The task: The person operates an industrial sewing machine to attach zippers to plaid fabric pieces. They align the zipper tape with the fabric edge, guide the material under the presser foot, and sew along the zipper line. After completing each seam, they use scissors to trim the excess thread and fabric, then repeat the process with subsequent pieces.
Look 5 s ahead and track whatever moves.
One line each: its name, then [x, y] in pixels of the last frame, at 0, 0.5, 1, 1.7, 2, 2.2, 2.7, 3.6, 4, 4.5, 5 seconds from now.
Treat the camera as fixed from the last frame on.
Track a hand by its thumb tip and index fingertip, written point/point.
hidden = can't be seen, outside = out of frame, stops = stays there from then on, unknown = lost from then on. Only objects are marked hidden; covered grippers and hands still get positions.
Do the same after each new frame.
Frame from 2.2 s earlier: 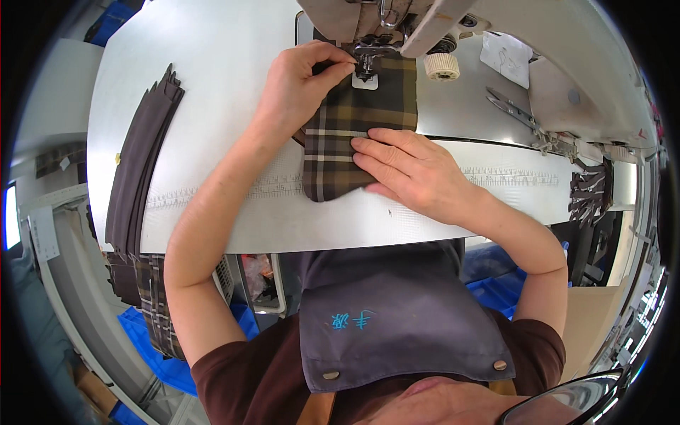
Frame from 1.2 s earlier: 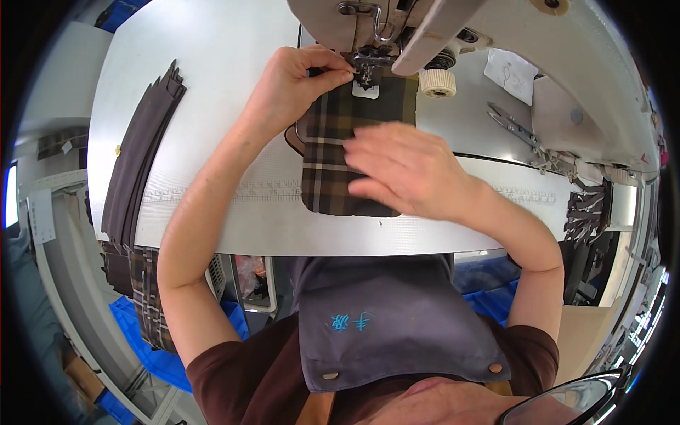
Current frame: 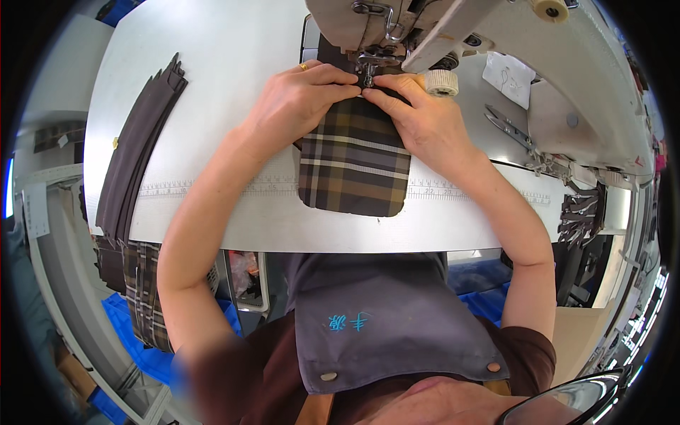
plaid fabric panel with zipper: [356, 130] [355, 118] [358, 114] [353, 114] [357, 112] [352, 111] [355, 112] [355, 103] [288, 31] [304, 161] [362, 163]
left hand: [334, 94]/[353, 88] [334, 83]/[355, 79] [333, 79]/[356, 74] [327, 81]/[348, 77] [330, 79]/[351, 75] [326, 77]/[347, 73] [326, 78]/[350, 73] [312, 5]/outside outside [327, 335]/[345, 307] [361, 263]/[381, 192]
right hand: [399, 109]/[367, 91] [392, 103]/[369, 83] [392, 99]/[373, 79] [644, 176]/[641, 166] [657, 161]/[652, 156] [643, 173]/[639, 162] [638, 192]/[636, 185] [380, 152]/[375, 108] [382, 134]/[386, 84] [400, 52]/[407, 50] [366, 132]/[360, 99]

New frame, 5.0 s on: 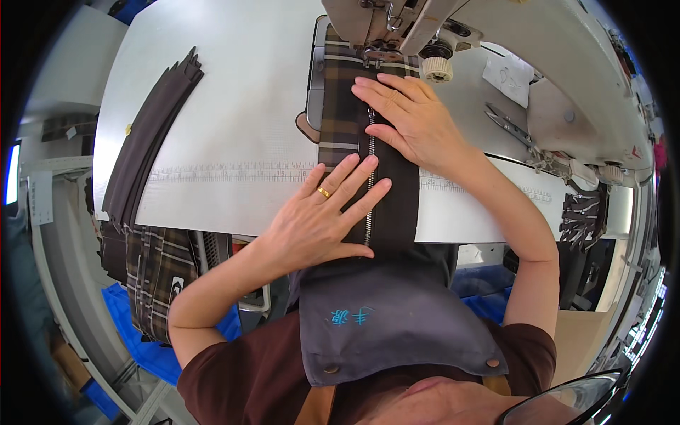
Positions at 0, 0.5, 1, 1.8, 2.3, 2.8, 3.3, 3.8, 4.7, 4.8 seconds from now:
left hand: [364, 254]/[385, 182] [339, 140]/[351, 112] [338, 114]/[359, 98] [352, 106]/[358, 87] [350, 110]/[355, 89] [354, 110]/[369, 84] [353, 110]/[357, 84] [354, 110]/[358, 88] [342, 178]/[354, 160] [345, 144]/[355, 126]
right hand: [371, 126]/[366, 94] [388, 142]/[373, 128] [397, 146]/[381, 135] [395, 118]/[385, 105] [391, 116]/[379, 98] [395, 114]/[383, 97] [391, 115]/[381, 96] [393, 117]/[383, 98] [376, 128]/[370, 102] [376, 129]/[370, 103]

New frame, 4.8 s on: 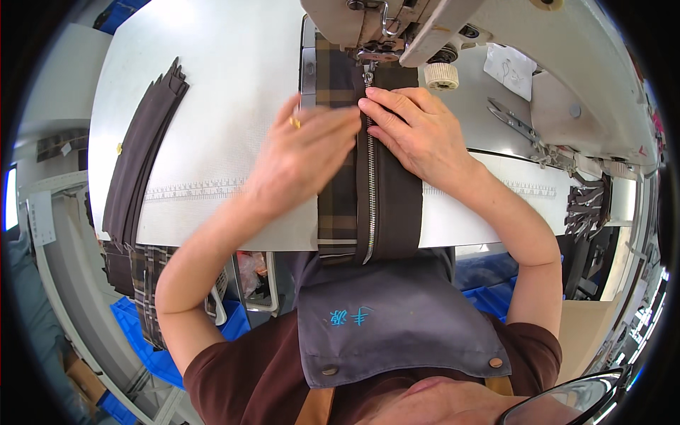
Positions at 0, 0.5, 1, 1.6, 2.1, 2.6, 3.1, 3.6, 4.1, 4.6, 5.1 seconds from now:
plaid fabric panel with zipper: [369, 154] [368, 152] [367, 151] [366, 155] [366, 140] [364, 140] [362, 141] [360, 141] [363, 142] [365, 152] [367, 153]
dark brown fabric strip: hidden hidden hidden hidden hidden hidden [139, 153] [128, 170] [121, 167] [257, 205] [287, 191]
left hand: [343, 150]/[353, 131] [346, 108]/[355, 93] [347, 104]/[351, 93] [347, 104]/[354, 91] [169, 128]/[160, 118] [152, 118]/[149, 116] [164, 99]/[157, 100] [161, 101]/[151, 106] [133, 100]/[132, 94] [213, 195]/[231, 160] [278, 147]/[300, 109]
right hand: [375, 131]/[367, 104] [374, 131]/[369, 104] [374, 130]/[369, 103] [377, 129]/[368, 101] [389, 122]/[377, 97] [387, 122]/[374, 96] [387, 124]/[374, 97] [386, 123]/[374, 97] [383, 125]/[372, 100] [372, 131]/[369, 102] [372, 136]/[372, 102]

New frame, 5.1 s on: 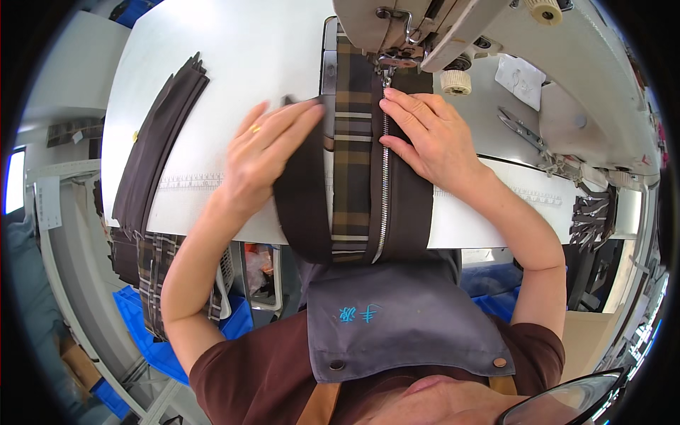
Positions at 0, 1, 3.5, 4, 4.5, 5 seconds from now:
dark brown fabric strip: [302, 186] [335, 171] [339, 166] stops
left hand: [295, 143]/[319, 108] [345, 109]/[369, 88] [325, 111]/[379, 90] [327, 112]/[379, 89] [340, 117]/[376, 89] [336, 113]/[380, 89]

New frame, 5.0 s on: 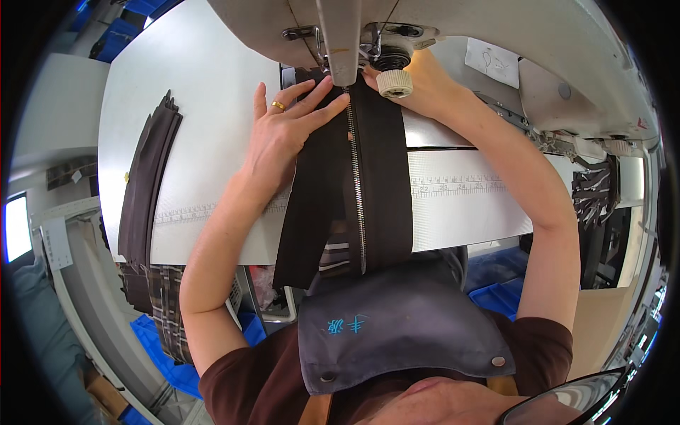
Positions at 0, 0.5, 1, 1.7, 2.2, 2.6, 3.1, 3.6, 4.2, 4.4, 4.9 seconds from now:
plaid fabric panel with zipper: [361, 165] [361, 165] [363, 166] [363, 164] [364, 160] [361, 159] [362, 159] [360, 171] [359, 181] [361, 186] [363, 179]
dark brown fabric strip: [317, 178] [320, 182] [322, 182] [325, 180] [323, 180] [321, 174] [320, 172] [317, 180] [321, 190] [330, 196] [332, 185]
left hand: [308, 128]/[346, 96] [301, 125]/[347, 95] [302, 125]/[348, 98] [310, 142]/[350, 113] [304, 135]/[348, 105] [306, 125]/[348, 96] [318, 122]/[346, 95] [318, 242]/[337, 228] [317, 243]/[343, 227] [328, 243]/[343, 222] [332, 239]/[350, 224]
right hand: [372, 75]/[369, 71] [361, 64]/[357, 68] [359, 84]/[368, 83] [359, 91]/[358, 78] [358, 84]/[364, 75] [387, 94]/[360, 72] [390, 99]/[367, 81] [392, 233]/[372, 212] [385, 239]/[366, 222] [384, 246]/[368, 229] [385, 249]/[368, 229]

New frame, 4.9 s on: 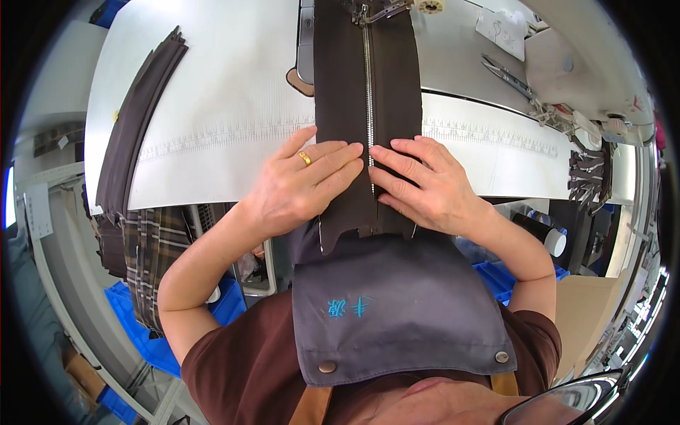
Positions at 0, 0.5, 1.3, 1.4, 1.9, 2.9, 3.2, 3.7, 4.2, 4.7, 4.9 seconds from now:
plaid fabric panel with zipper: [372, 117] [372, 109] [372, 112] [371, 111] [371, 107] [363, 103] [360, 97] [364, 80] stops
dark brown fabric strip: [340, 119] [341, 115] [341, 117] [340, 116] [341, 114] [334, 43] [334, 28] [332, 15] [331, 14] [329, 9] [327, 3]
left hand: [334, 178]/[355, 162] [330, 72]/[358, 53] [346, 78]/[353, 53] [346, 81]/[354, 53] [348, 85]/[359, 50] [346, 74]/[352, 50] [344, 74]/[352, 51] [346, 58]/[350, 38] [339, 50]/[344, 43] [350, 43]/[351, 37] [351, 41]/[350, 32]
right hand: [388, 197]/[374, 169] [385, 202]/[369, 173] [390, 205]/[368, 179] [391, 206]/[368, 181] [390, 184]/[371, 155] [393, 120]/[365, 99] [393, 91]/[363, 73] [400, 63]/[379, 43] [380, 45]/[376, 34] [367, 53]/[365, 37] [365, 45]/[371, 38]

